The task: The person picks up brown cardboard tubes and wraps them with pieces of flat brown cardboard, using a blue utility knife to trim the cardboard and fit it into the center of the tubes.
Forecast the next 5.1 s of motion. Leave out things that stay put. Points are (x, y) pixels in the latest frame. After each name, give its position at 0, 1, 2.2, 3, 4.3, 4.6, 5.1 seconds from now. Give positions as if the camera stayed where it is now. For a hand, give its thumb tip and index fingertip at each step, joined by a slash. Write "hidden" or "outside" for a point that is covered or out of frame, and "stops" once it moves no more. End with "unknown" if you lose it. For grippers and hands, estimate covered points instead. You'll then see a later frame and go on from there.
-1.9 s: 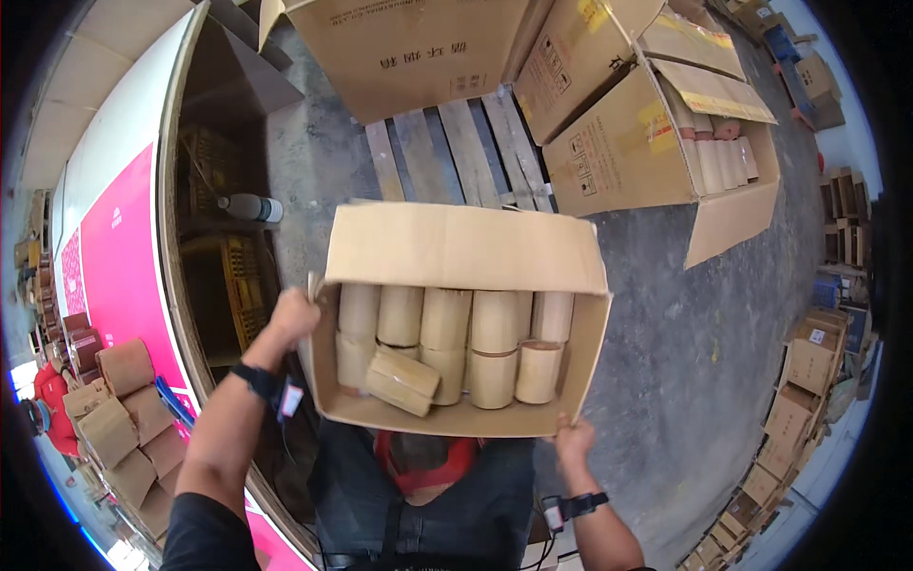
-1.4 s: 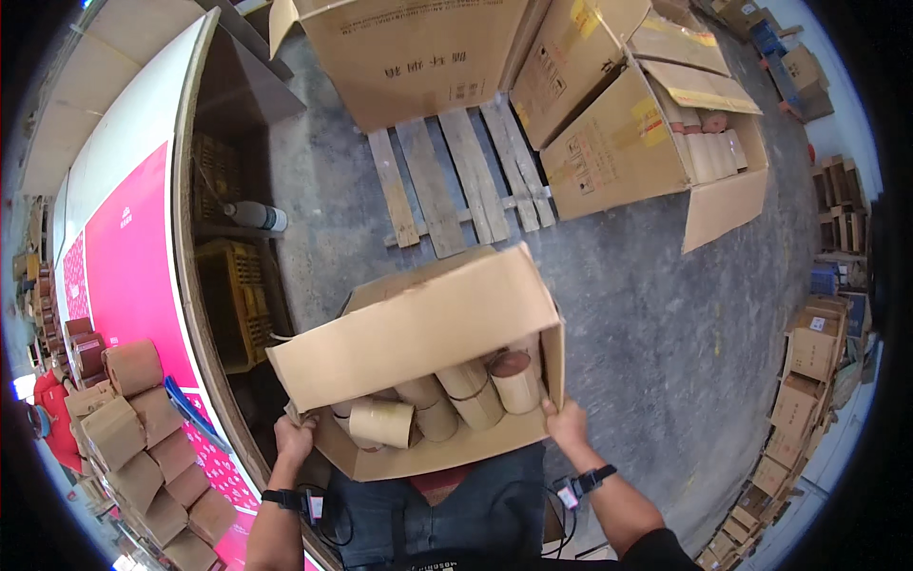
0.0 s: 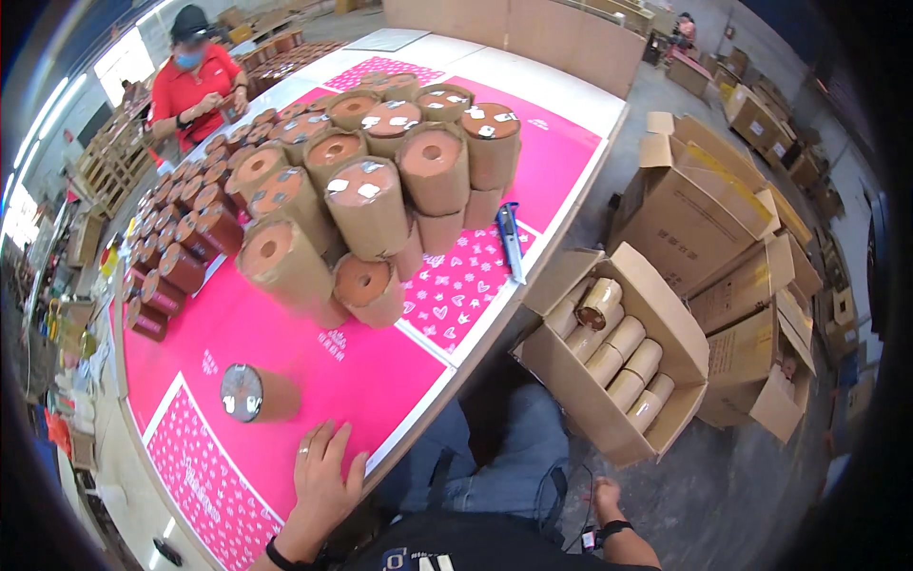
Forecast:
blue utility knife: (509, 240) (509, 240) (509, 240) (544, 221) (420, 369) (391, 374) (382, 390)
brown tube with grey top: (257, 394) (257, 394) (278, 366) (293, 386) (319, 433) (325, 421) (324, 424)
brown cardboard wrapper sheet: (274, 395) (274, 395) (290, 382) (293, 400) (322, 434) (328, 422) (328, 427)
left hand: (363, 460)/(344, 428) (371, 499)/(346, 458) (310, 380)/(242, 364) (326, 411)/(258, 383) (292, 412)/(301, 400) (301, 391)/(307, 381) (302, 387)/(306, 380)
right hand: (598, 474)/(593, 477) (542, 440)/(538, 446) (350, 375)/(328, 337) (531, 212)/(545, 191) (417, 335)/(409, 312) (412, 365)/(409, 354) (392, 395)/(382, 379)

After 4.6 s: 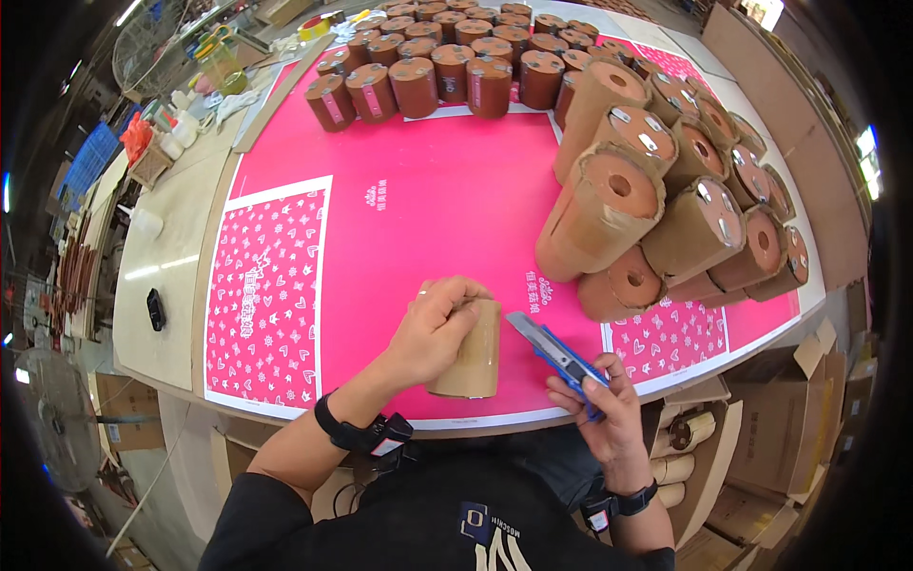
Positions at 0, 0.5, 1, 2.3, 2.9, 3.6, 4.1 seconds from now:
blue utility knife: (559, 360) (542, 367) (531, 359) (685, 367) (665, 402) (667, 419) (667, 428)
brown tube with grey top: (465, 348) (464, 353) (455, 357) (470, 359) (536, 349) (525, 338) (519, 326)
brown cardboard wrapper sheet: (465, 351) (466, 357) (458, 361) (412, 352) (426, 362) (420, 341) (420, 341)
left hand: (472, 306)/(482, 300) (480, 305)/(486, 301) (467, 303)/(473, 306) (377, 328)/(375, 295) (357, 351)/(356, 320) (490, 360)/(552, 320) (517, 366)/(508, 294)
right hand: (592, 375)/(593, 361) (550, 382)/(547, 356) (538, 376)/(534, 350) (681, 382)/(698, 364) (512, 387)/(543, 317) (621, 407)/(677, 387) (646, 413)/(660, 405)

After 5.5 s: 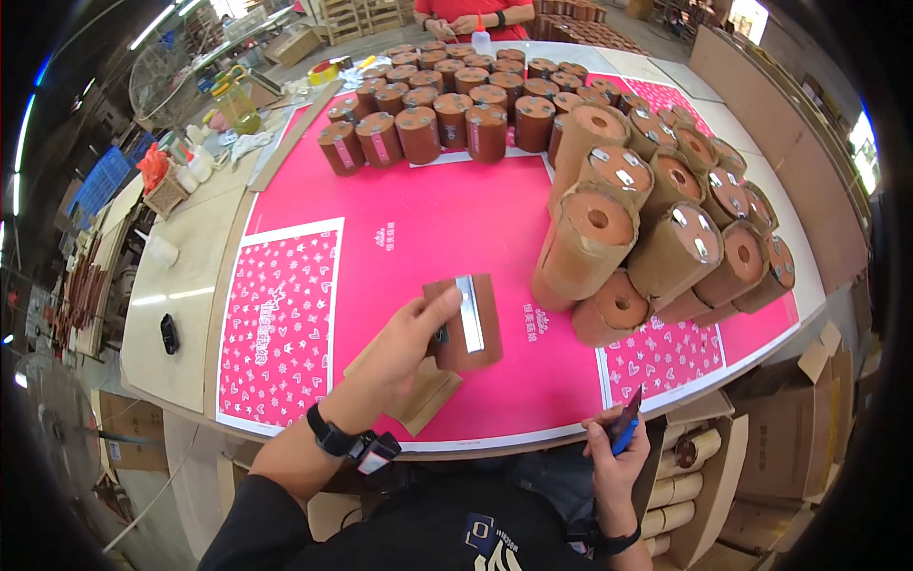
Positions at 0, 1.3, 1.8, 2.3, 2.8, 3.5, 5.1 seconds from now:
blue utility knife: (626, 424) (612, 422) (614, 421) (560, 434) (569, 407) (581, 417) (611, 273)
brown tube with grey top: (462, 323) (463, 187) (474, 177) stops
brown cardboard wrapper sheet: (411, 388) (411, 388) (352, 328) (354, 365) (479, 430) (431, 450) (330, 351)
left hand: (452, 289)/(456, 289) (483, 200)/(435, 166) (423, 283)/(397, 262) (442, 301)/(419, 315) (527, 381)/(507, 344) (360, 416)/(356, 400) (365, 379)/(335, 334)
right hand: (591, 425)/(603, 416) (585, 429)/(594, 419) (588, 424)/(596, 418) (540, 434)/(548, 425) (549, 411)/(558, 397) (548, 423)/(551, 414) (605, 276)/(607, 252)

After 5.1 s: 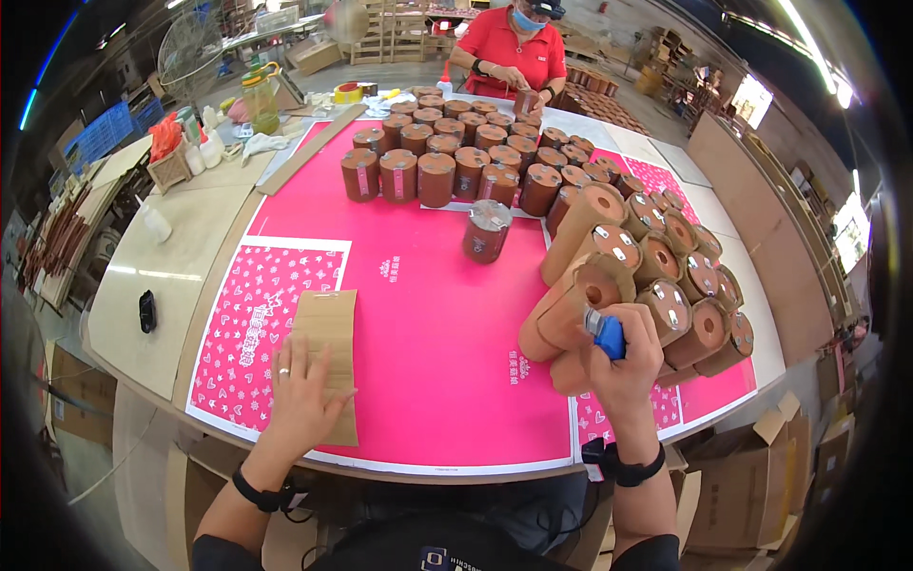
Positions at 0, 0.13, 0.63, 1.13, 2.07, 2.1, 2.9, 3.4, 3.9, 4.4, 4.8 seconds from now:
blue utility knife: (605, 333) (583, 361) (559, 444) (518, 433) (497, 443) (497, 443) (503, 444) (497, 461) (551, 478) (503, 452) (546, 438)
brown tube with centre hole: (589, 297) (570, 316) (530, 389) (471, 434) (465, 445) (465, 445) (468, 446) (468, 444) (459, 442) (489, 453) (507, 444)
brown cardboard wrapper sheet: (575, 305) (554, 323) (513, 398) (471, 433) (468, 442) (468, 442) (475, 441) (477, 440) (470, 436) (434, 450) (377, 389)
left hand: (352, 398)/(332, 350) (416, 405)/(391, 333) (519, 441)/(509, 347) (471, 463)/(455, 396) (475, 405)/(475, 397) (475, 405)/(475, 397) (478, 405)/(480, 400) (479, 403)/(480, 399) (454, 410)/(442, 387) (391, 447)/(398, 393) (313, 401)/(334, 357)
right hand: (595, 336)/(601, 317) (588, 357)/(589, 339) (540, 430)/(547, 409) (501, 438)/(516, 418) (503, 448)/(491, 439) (503, 448)/(491, 438) (507, 448)/(497, 450) (498, 470)/(489, 464) (523, 494)/(530, 479) (465, 482)/(501, 437) (500, 461)/(537, 410)

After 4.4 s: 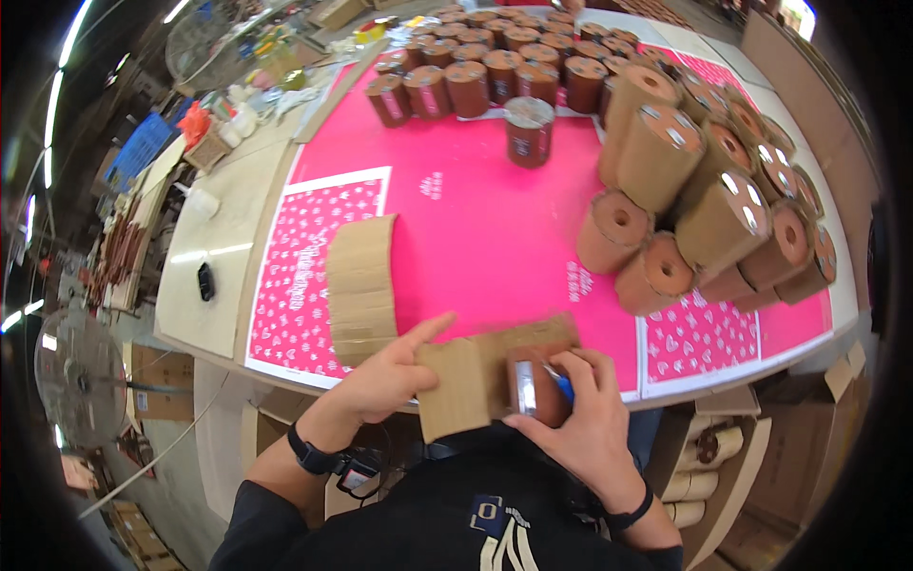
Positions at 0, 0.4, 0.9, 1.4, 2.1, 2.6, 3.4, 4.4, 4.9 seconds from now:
blue utility knife: (558, 383) (610, 366) (612, 367) (598, 399) (631, 391) (654, 407) (647, 408) (618, 419) (599, 404)
brown tube with centre hole: (538, 384) (564, 373) (564, 372) (550, 376) (523, 314) (489, 194) (466, 131) stops
brown cardboard wrapper sheet: (478, 380) (414, 311) (365, 292) (353, 280) stops
brown tube with silver tabs: (659, 156) (659, 156) (659, 156) (659, 156) (659, 156) (659, 156) (659, 156) (506, 327) (552, 374)
brown cardboard wrapper sheet: (652, 167) (652, 167) (652, 167) (652, 167) (652, 167) (652, 167) (652, 167) (507, 317) (553, 375)
left hand: (436, 378)/(447, 317) (346, 333)/(366, 283) (414, 361)/(385, 315) (544, 425)/(541, 331) (477, 259)/(527, 282) (484, 228)/(489, 158) (588, 165)/(570, 105) (521, 286)/(510, 270) (533, 382)/(527, 321)
right hand: (515, 418)/(557, 364) (558, 393)/(603, 333) (562, 390)/(610, 331) (552, 409)/(598, 350) (599, 397)/(627, 359) (625, 412)/(649, 379) (621, 414)/(639, 392) (602, 424)/(609, 400) (576, 415)/(593, 384)

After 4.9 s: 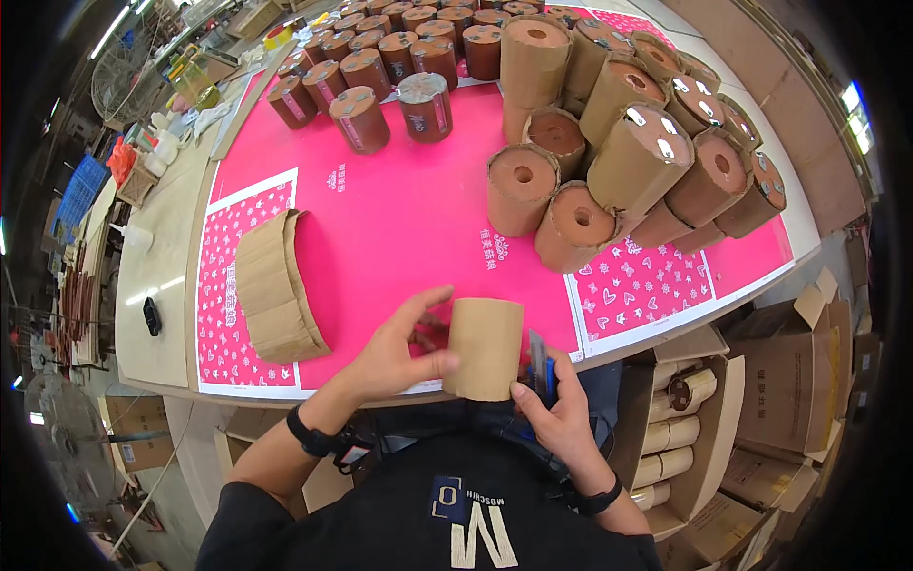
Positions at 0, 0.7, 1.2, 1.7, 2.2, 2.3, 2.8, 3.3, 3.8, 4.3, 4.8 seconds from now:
blue utility knife: (539, 371) (540, 363) (533, 354) (526, 368) (512, 367) (506, 363) (496, 346) (496, 348) (514, 397) (506, 372) (572, 353)
brown tube with silver tabs: (484, 348) (474, 347) (455, 353) (455, 393) (454, 349) (452, 349) (450, 353) (450, 353) (459, 352) (489, 354) (536, 342)
brown cardboard wrapper sheet: (484, 348) (473, 347) (455, 353) (454, 393) (453, 349) (452, 349) (449, 353) (449, 354) (431, 348) (416, 371) (135, 194)
left hand: (460, 360)/(447, 298) (463, 379)/(441, 286) (466, 333)/(446, 291) (455, 410)/(481, 332) (463, 321)/(450, 290) (461, 317)/(454, 296) (456, 312)/(457, 304) (458, 307)/(456, 310) (441, 304)/(433, 291) (410, 354)/(415, 304) (216, 294)/(190, 253)
right hand: (516, 386)/(530, 351) (507, 375)/(532, 338) (504, 367)/(519, 332) (494, 389)/(511, 345) (512, 376)/(509, 350) (510, 372)/(507, 347) (501, 350)/(500, 333) (499, 355)/(497, 336) (502, 420)/(504, 393) (474, 404)/(516, 320) (536, 374)/(570, 312)

